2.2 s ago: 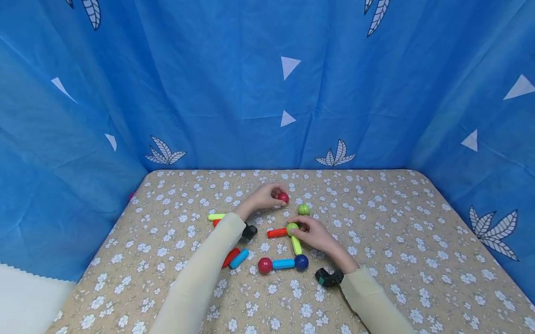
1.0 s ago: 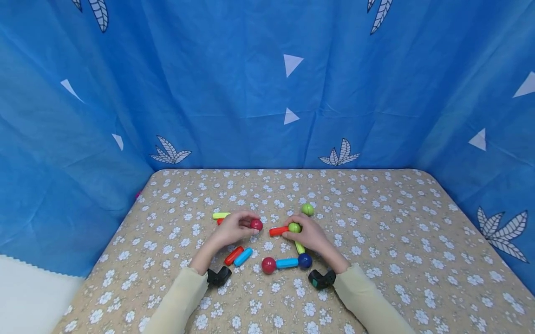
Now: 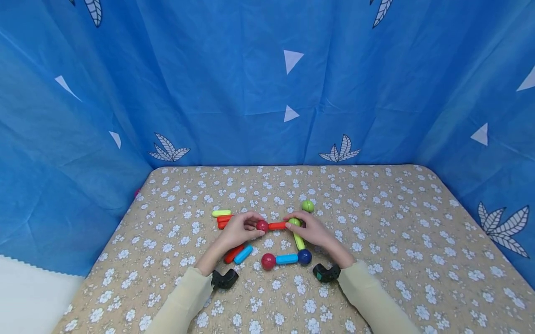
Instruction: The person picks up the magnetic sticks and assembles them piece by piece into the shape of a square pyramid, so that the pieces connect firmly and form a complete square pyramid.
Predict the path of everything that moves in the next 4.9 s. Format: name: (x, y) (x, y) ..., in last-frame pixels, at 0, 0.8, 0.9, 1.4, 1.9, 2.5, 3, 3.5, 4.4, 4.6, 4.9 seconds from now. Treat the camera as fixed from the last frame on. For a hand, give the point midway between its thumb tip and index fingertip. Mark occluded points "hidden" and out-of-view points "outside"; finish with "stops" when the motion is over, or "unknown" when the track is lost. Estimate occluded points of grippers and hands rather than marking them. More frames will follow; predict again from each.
yellow-green magnetic stick: (222, 212) (222, 212) (222, 212) (222, 213) (222, 213) (221, 213) (233, 216) (262, 237) (272, 243) stops
left hand: (263, 229) (265, 227) (265, 227) (233, 214) (219, 213) (222, 215) (231, 214) (263, 235) (271, 240) (267, 232) (268, 233)

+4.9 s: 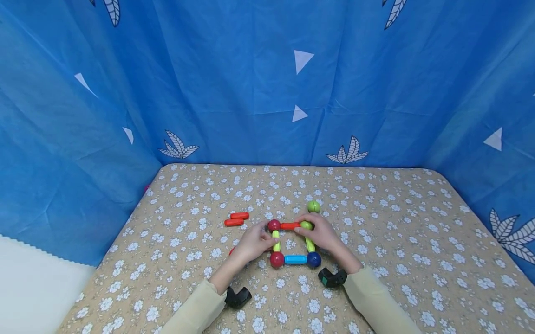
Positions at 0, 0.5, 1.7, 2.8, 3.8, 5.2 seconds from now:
red magnetic stick: (240, 215) (240, 215) (240, 215) (242, 216) (272, 236) (279, 245)
left hand: (273, 232) (273, 232) (272, 231) (241, 217) (273, 235) (280, 246)
right hand: (295, 228) (296, 224) (305, 224) stops

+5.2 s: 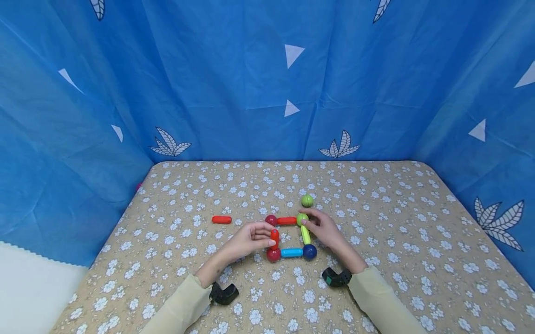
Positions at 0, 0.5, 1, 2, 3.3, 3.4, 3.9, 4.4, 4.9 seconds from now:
red magnetic ball: (271, 221) (271, 221) (271, 221) (264, 233) (268, 245) stops
yellow-green magnetic stick: hidden hidden (271, 234) (276, 243) (285, 246) (285, 246) (285, 246) (282, 246) (286, 244)
red magnetic stick: (275, 239) (274, 240) (275, 240) (288, 242) (298, 237) stops
left hand: (276, 241) (272, 232) (270, 221) (262, 235) (244, 232) (239, 235) (236, 245) (236, 247) (234, 239)
right hand: (301, 217) (303, 231) (304, 242) (310, 229) (308, 218) (308, 221) (297, 245) stops

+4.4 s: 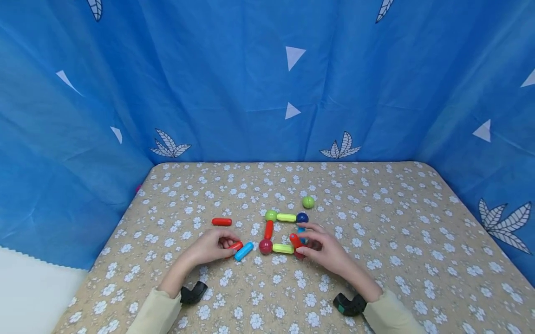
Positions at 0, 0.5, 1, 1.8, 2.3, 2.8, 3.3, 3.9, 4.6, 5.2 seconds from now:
red magnetic stick: (235, 247) (231, 242) (266, 227) (272, 231) (273, 232) stops
left hand: (236, 249) (234, 242) (264, 225) (272, 229) (274, 231) (274, 232) (274, 234) (239, 210) (226, 222) (234, 218)
right hand: (295, 247) (298, 244) (297, 246) (298, 240) (301, 236) (299, 239) (301, 240) (299, 239) (299, 246) (299, 245)

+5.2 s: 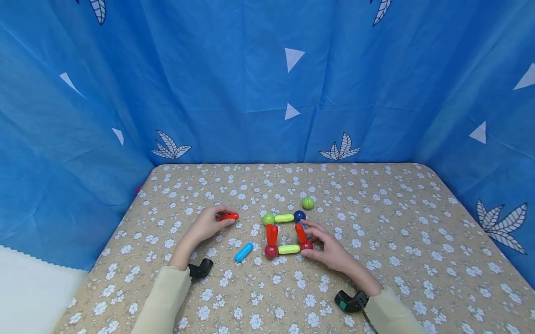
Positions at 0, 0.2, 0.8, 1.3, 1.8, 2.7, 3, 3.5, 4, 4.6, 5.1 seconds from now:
red magnetic ball: (271, 251) (272, 251) (278, 255) (281, 256) (287, 256) (288, 255) (288, 255) (289, 254) (295, 250) stops
yellow-green magnetic stick: (289, 250) (290, 248) (293, 246) (292, 243) (294, 241) (295, 239) (295, 239) (295, 237) (297, 233) (297, 229) (297, 228)
red magnetic stick: (301, 233) (301, 232) (302, 224) (297, 220) (296, 218) (297, 216) (297, 216) (297, 215) (297, 210) stops
red magnetic stick: (273, 237) (274, 236) (277, 239) (277, 239) (281, 242) (282, 241) (282, 241) (284, 240) (288, 238) stops
red magnetic stick: (229, 217) (233, 215) (235, 214) (236, 218) (240, 219) (255, 219) (258, 219) (258, 224) (260, 226) stops
light blue magnetic stick: (244, 252) (244, 252) (244, 252) (244, 252) (244, 252) (246, 252) (245, 252) (247, 253) (253, 258) stops
left hand: (234, 219) (237, 217) (237, 217) (237, 217) (240, 217) (254, 216) (257, 216) (258, 223) (260, 226) stops
right hand: (299, 246) (302, 242) (306, 237) (301, 231) (299, 227) (299, 224) (299, 225) (300, 223) (307, 221) (291, 251) (290, 248)

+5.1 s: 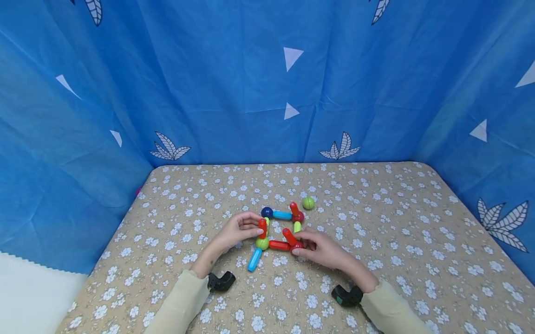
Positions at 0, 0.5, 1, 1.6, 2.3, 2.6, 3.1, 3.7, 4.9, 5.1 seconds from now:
red magnetic ball: (297, 248) (298, 246) (296, 246) (296, 248) (296, 247) (296, 247) (298, 247) (307, 239) (304, 228) (301, 225)
yellow-green magnetic stick: (298, 228) (297, 226) (297, 226) (297, 226) (297, 226) (297, 226) (298, 225) (295, 227) (289, 222) (285, 220)
red magnetic stick: (294, 209) (294, 208) (294, 208) (294, 208) (294, 208) (294, 208) (294, 208) (286, 210) (274, 213) (270, 214)
red magnetic stick: (289, 237) (291, 238) (291, 236) (292, 235) (293, 235) (293, 234) (295, 235) (304, 229) (304, 218) (300, 214)
red magnetic stick: (262, 228) (263, 228) (263, 228) (263, 228) (263, 228) (263, 228) (264, 229) (272, 243) (287, 249) (288, 247)
light blue magnetic stick: (254, 260) (254, 260) (254, 260) (252, 258) (249, 255) (244, 248) (243, 226) (242, 227) (247, 228) (248, 227)
left hand: (263, 229) (255, 228) (257, 245) (257, 256) (256, 255) (250, 242) (245, 219) stops
right hand: (291, 249) (290, 247) (288, 246) (291, 245) (291, 245) (291, 245) (293, 247) (302, 243) (304, 228) (301, 224)

